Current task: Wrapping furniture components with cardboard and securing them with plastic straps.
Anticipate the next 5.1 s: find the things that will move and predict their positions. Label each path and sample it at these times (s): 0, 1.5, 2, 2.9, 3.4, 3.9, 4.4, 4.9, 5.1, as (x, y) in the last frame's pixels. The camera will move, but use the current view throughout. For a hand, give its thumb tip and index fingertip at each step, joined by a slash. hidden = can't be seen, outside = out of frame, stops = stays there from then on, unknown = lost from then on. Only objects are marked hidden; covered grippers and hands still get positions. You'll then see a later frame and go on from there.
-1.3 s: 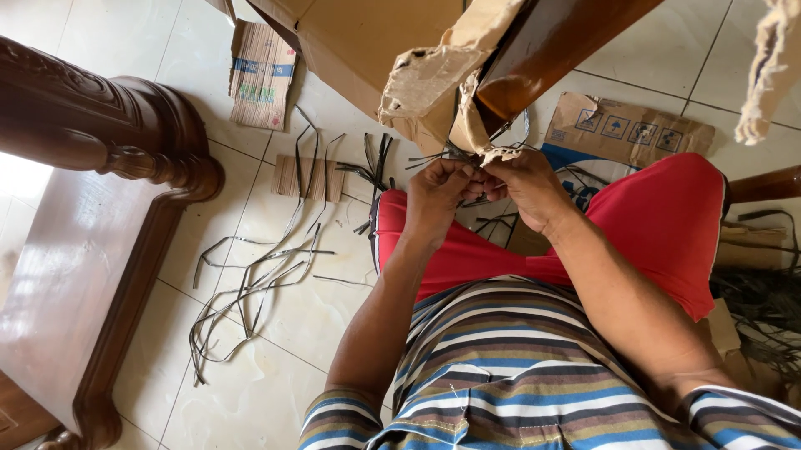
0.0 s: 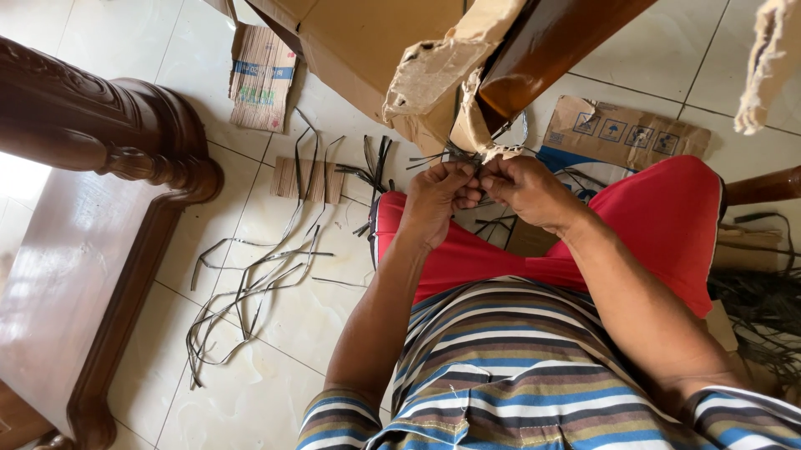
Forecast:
black plastic tie strap: (473, 167) (468, 166) (471, 165) (469, 163) (469, 164) (491, 162) (506, 159) (485, 171) (480, 175)
left hand: (471, 167)/(474, 171) (465, 168)/(470, 171) (465, 170)/(470, 172) (467, 170)/(468, 173) (466, 168)/(468, 169) (488, 166)/(496, 171) (493, 160)/(499, 164) (484, 171)/(487, 175) (478, 171)/(480, 179)
right hand: (484, 182)/(482, 186) (473, 166)/(474, 179) (485, 155)/(478, 168) (478, 165)/(483, 177) (470, 167)/(473, 175) (506, 145)/(499, 147) (525, 139)/(515, 147) (489, 176)/(482, 188) (486, 180)/(479, 193)

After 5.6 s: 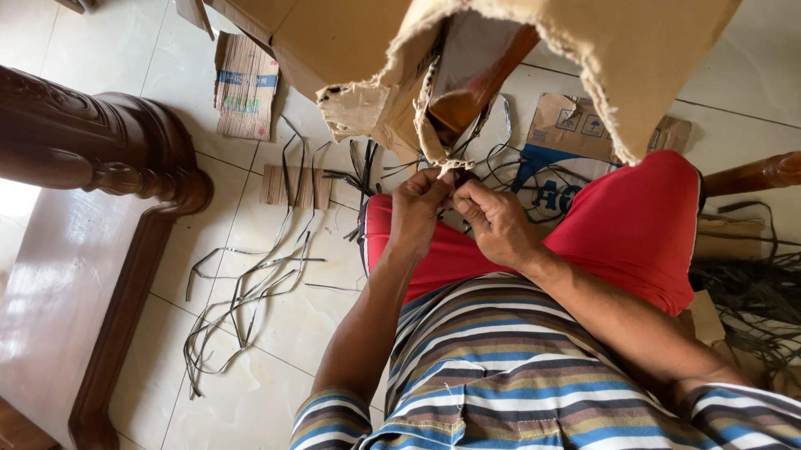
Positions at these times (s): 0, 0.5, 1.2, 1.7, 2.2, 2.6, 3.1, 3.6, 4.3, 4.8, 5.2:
left hand: (453, 173)/(457, 178) (440, 175)/(441, 179) (442, 175)/(444, 179) (448, 176)/(448, 179) (440, 179)/(447, 183) (435, 182)/(444, 181) (441, 180)/(446, 172) (447, 174)/(447, 172) (447, 174)/(447, 176) (437, 176)/(440, 175) (438, 178)/(442, 177)
right hand: (458, 199)/(454, 212) (455, 202)/(449, 214) (477, 191)/(471, 203) (472, 171)/(459, 167) (449, 173)/(446, 176) (456, 170)/(448, 174) (450, 183)/(442, 170) (454, 181)/(438, 168) (446, 174)/(443, 186) stops

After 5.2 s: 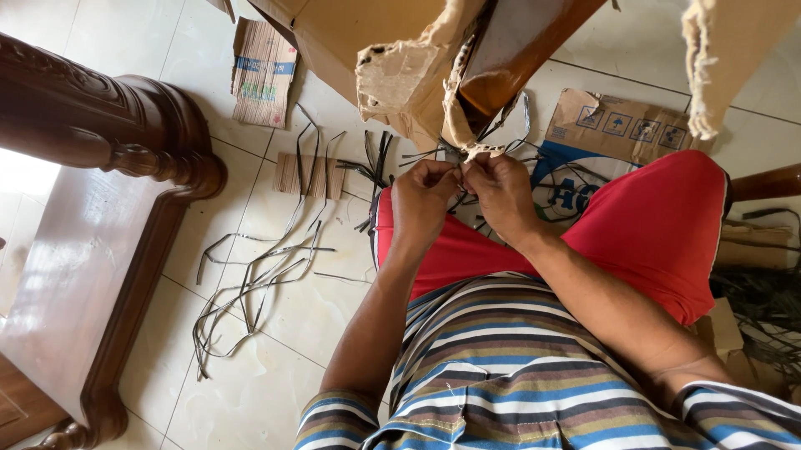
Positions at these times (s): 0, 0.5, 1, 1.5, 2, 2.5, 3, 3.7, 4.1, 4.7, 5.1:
black plastic tie strap: (461, 169) (462, 168) (464, 166) (465, 166) (463, 165) (466, 164) (459, 163) (463, 165) (461, 161) (451, 163) (454, 152)
left hand: (456, 171)/(459, 171) (464, 171)/(460, 166) (463, 170)/(465, 167) (464, 172)/(465, 168) (460, 171)/(463, 168) (462, 169)/(460, 163) (447, 167)/(443, 161) (453, 177)/(456, 176) (449, 177)/(452, 176) (434, 181)/(435, 184) (423, 176)/(424, 180)
right hand: (465, 165)/(462, 175) (466, 166)/(465, 172) (467, 162)/(465, 169) (470, 163)/(468, 169) (462, 169)/(462, 172) (475, 169)/(470, 176) (478, 168)/(477, 181) (476, 171)/(478, 183) (485, 161)/(485, 179) (479, 148)/(475, 157) (500, 140)/(494, 143)

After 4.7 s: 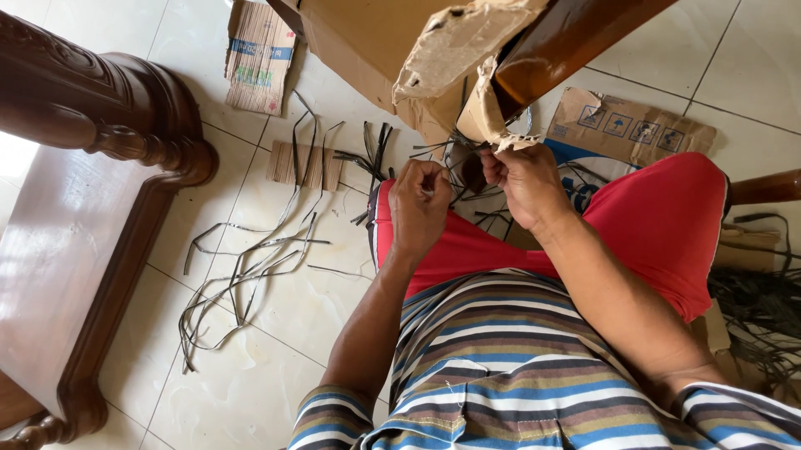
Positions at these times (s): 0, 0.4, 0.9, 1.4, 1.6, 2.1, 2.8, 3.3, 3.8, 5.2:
black plastic tie strap: (461, 156) (461, 146) (640, 130) stops
left hand: (442, 174)/(443, 178) (430, 168)/(432, 173) (447, 150)/(425, 107) (515, 159)/(479, 90) (549, 168)/(518, 83) (709, 187)/(705, 60) (455, 87)/outside (449, 85)/outside (459, 85)/outside outside
right hand: (488, 143)/(483, 152) (510, 135)/(502, 138) (563, 128)/(556, 108) (494, 164)/(561, 75) (523, 145)/(600, 80) (764, 68)/outside (649, 162)/(744, 141) (469, 106)/(478, 34) (479, 115)/(479, 42) (452, 27)/outside

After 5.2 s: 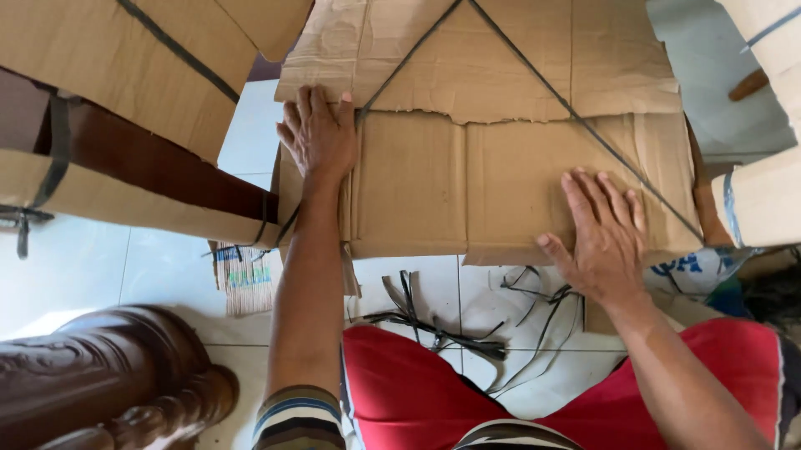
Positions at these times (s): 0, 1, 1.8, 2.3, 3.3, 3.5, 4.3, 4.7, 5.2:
left hand: (345, 94)/(319, 88) (320, 99)/(290, 103) (497, 149)/(481, 109) (512, 139)/(491, 98) (517, 192)/(479, 150) (508, 192)/(478, 156) (515, 203)/(492, 175) (501, 253)/(519, 195) (504, 250)/(517, 198)
right hand: (543, 240)/(567, 175) (544, 180)/(586, 131) (544, 190)/(571, 141) (547, 190)/(573, 143) (544, 192)/(572, 144) (545, 191)/(568, 147) (545, 192)/(566, 151) (530, 218)/(541, 172) (516, 265)/(524, 194)

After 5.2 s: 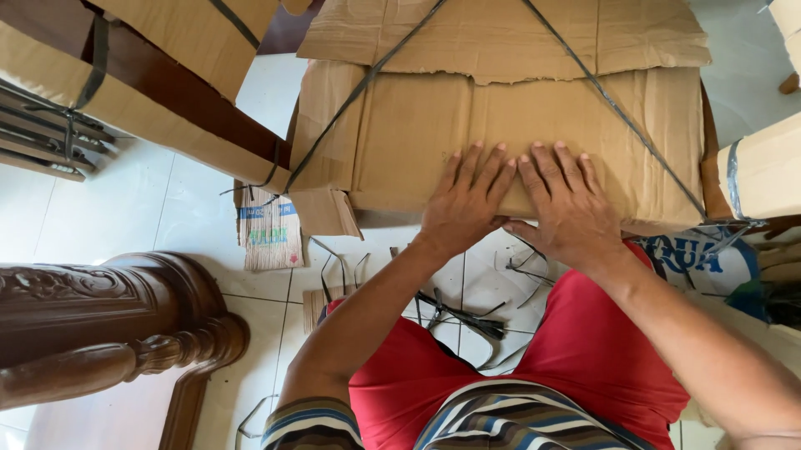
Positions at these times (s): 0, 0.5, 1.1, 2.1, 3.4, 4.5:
black plastic strap length: hidden hidden hidden hidden (423, 296) (511, 222)
left hand: (503, 218)/(515, 161) (500, 202)/(515, 184) (496, 205)/(514, 183) (429, 167)/(418, 136) (438, 291)/(438, 306) (509, 209)/(514, 205)
right hand: (510, 229)/(522, 157) (512, 209)/(517, 163) (508, 215)/(519, 163) (505, 218)/(518, 164) (499, 215)/(523, 165) (511, 259)/(496, 258)

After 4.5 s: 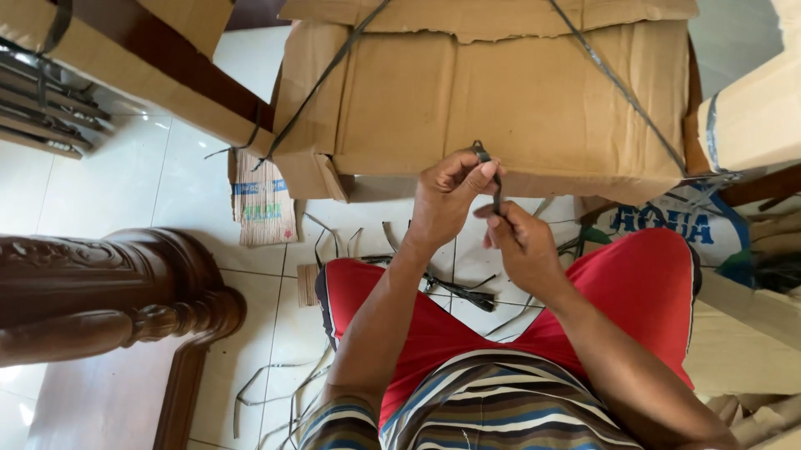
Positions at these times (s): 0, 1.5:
black plastic strap length: (492, 177) (624, 134)
left hand: (489, 163)/(495, 159) (515, 191)/(525, 155)
right hand: (492, 216)/(478, 215) (634, 213)/(613, 212)

